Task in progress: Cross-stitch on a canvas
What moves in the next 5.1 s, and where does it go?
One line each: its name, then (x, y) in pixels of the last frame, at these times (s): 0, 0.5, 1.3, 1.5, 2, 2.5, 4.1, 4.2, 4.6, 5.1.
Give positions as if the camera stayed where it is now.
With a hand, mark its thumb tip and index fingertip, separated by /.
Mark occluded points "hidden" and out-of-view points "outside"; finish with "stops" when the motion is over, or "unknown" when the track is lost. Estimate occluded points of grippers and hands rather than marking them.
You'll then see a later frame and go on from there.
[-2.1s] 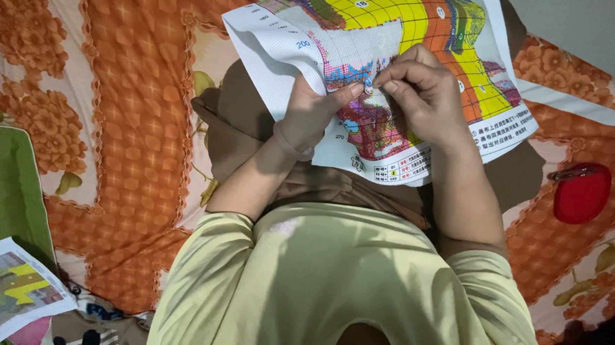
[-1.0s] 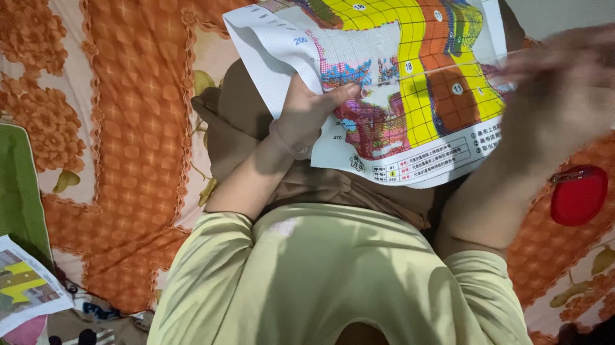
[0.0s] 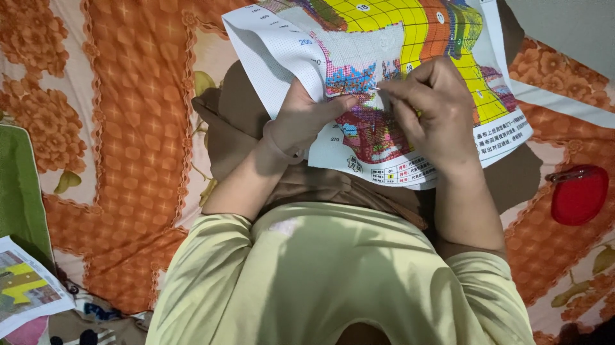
needle with white thread: (376, 88) (374, 91) (377, 95) (377, 97) (377, 97) (365, 94) (343, 131) (343, 131) (373, 110) (372, 94)
left hand: (358, 98)/(358, 61) (358, 100)/(351, 64) (360, 104)/(358, 63) (360, 103)/(356, 66) (360, 102)/(356, 60) (370, 100)/(365, 68) (303, 74)/(329, 55) (304, 64)/(324, 50) (324, 87)/(337, 70) (365, 96)/(341, 60)
right hand: (392, 89)/(384, 82) (383, 88)/(380, 86) (383, 86)/(380, 85) (386, 84)/(379, 87) (383, 86)/(379, 86) (377, 88)/(372, 91) (344, 157)/(332, 150) (345, 154)/(333, 150) (391, 114)/(377, 116) (395, 90)/(377, 91)

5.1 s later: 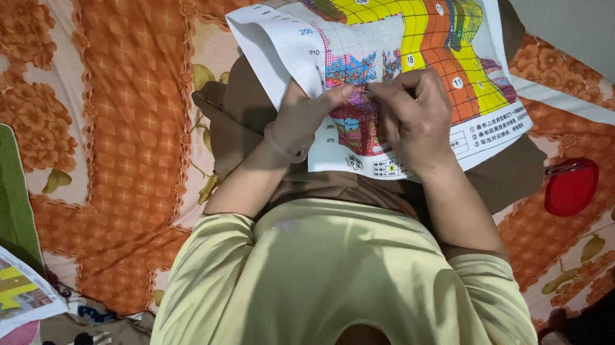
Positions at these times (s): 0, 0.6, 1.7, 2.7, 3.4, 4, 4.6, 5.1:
needle with white thread: (366, 90) (537, 43) (366, 88) (365, 88) (364, 90) (351, 90) (532, 41) (363, 98)
left hand: (358, 92)/(333, 55) (345, 89)/(316, 43) (347, 88)/(323, 42) (350, 90)/(338, 56) (352, 90)/(341, 57) (349, 87)/(336, 63) (343, 90)/(345, 85) (350, 90)/(331, 47)
right hand: (389, 86)/(370, 87) (595, 41)/(595, 37) (378, 88)/(374, 80) (375, 82)/(369, 79) (375, 82)/(369, 81) (352, 91)/(353, 96) (606, 53)/(577, 57) (384, 98)/(371, 93)

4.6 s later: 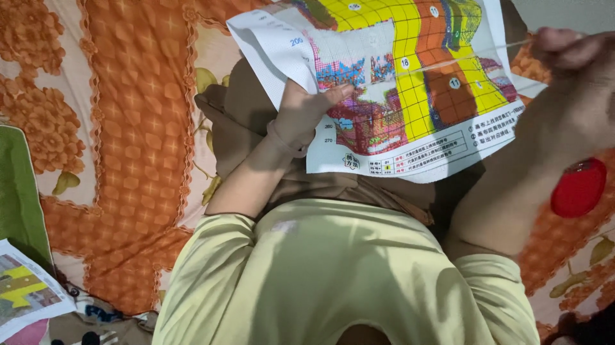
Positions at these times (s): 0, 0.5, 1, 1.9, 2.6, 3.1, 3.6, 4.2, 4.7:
printed cross-stitch canvas: (384, 75) (384, 75) (384, 77) (384, 76) (384, 77) (384, 75) (383, 78) (383, 71) (356, 65)
needle with white thread: (530, 41) (363, 100) (360, 94) (365, 93) (365, 95) (439, 101) (541, 108) (352, 123) (325, 118)
left hand: (344, 92)/(346, 87) (350, 92)/(332, 51) (349, 95)/(338, 55) (354, 92)/(346, 66) (355, 94)/(346, 57) (348, 97)/(339, 77) (354, 93)/(337, 72) (309, 52)/(328, 35) (286, 70)/(292, 45)
right hand: (604, 53)/(575, 57) (384, 100)/(371, 95) (374, 96)/(368, 88) (377, 85)/(369, 85) (373, 89)/(371, 89) (356, 95)/(363, 97) (611, 104)/(582, 135) (364, 120)/(360, 124) (333, 128)/(328, 127)

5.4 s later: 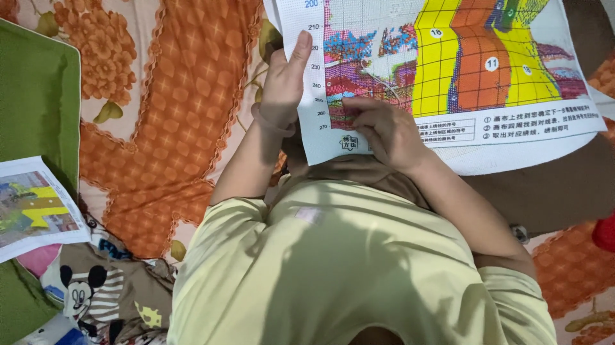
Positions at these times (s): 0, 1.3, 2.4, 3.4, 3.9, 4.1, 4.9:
printed cross-stitch canvas: (423, 56) (435, 55) (442, 46) (433, 51) stops
needle with white thread: (377, 84) (395, 80) (408, 70) (508, 82) (592, 98) (477, 74) (400, 66)
left hand: (305, 32)/(296, 45) (341, 65)/(360, 41) (358, 53)/(372, 46) (380, 60)/(372, 39) (381, 61)/(374, 46) (383, 63)/(375, 37) (387, 65)/(380, 46)
right hand: (360, 125)/(356, 126) (378, 127)/(373, 123) (368, 112)/(368, 115) (574, 73)/(574, 71) outside/(614, 134) (524, 61)/(530, 61) (417, 70)/(407, 59)

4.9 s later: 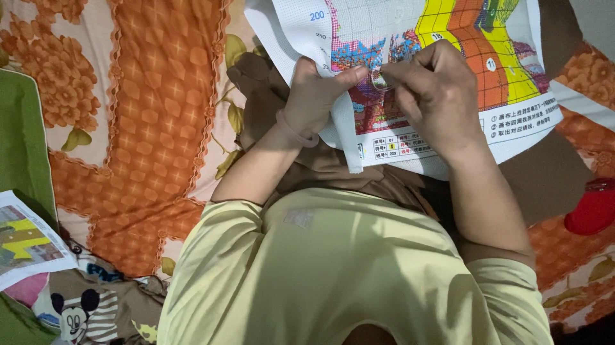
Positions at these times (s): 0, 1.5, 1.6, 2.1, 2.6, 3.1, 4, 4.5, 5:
needle with white thread: (379, 73) hidden hidden (558, 54) (410, 95) (378, 75) stops
left hand: (365, 72)/(357, 52) (366, 72)/(359, 49) (365, 73)/(358, 52) (367, 72)/(356, 56) (364, 74)/(350, 53) (366, 76)/(357, 50) (361, 69)/(353, 42) stops
right hand: (396, 76)/(385, 66) (370, 71)/(373, 71) (372, 71)/(380, 76) outside/(603, 83) (440, 101)/(439, 105) (391, 75)/(386, 70) (393, 71)/(391, 68) (396, 64)/(392, 70) (389, 66)/(388, 72)

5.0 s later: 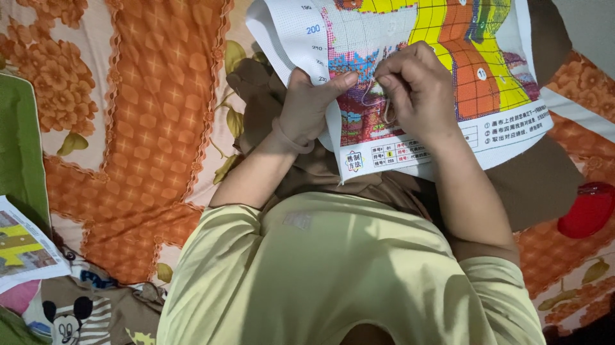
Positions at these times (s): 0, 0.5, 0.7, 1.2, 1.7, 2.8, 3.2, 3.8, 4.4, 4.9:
printed cross-stitch canvas: (406, 63) (405, 63) (404, 63) (406, 64) (407, 60) (396, 60) (394, 64) (401, 50) stops
needle with white thread: (373, 80) (372, 81) (372, 81) (361, 81) hidden hidden (468, 1) (346, 94) (342, 91) (335, 102)
left hand: (354, 78)/(347, 45) (354, 78)/(344, 42) (355, 78)/(346, 44) (354, 82)/(345, 52) (345, 84)/(343, 56) (332, 78)/(327, 50) (333, 84)/(325, 44) (286, 23)/(289, 19) (315, 43)/(313, 24) (325, 57)/(317, 40)
right hand: (384, 72)/(383, 79) (379, 73)/(379, 76) (378, 73)/(379, 77) (367, 80)/(366, 75) (351, 80)/(360, 74) unknown

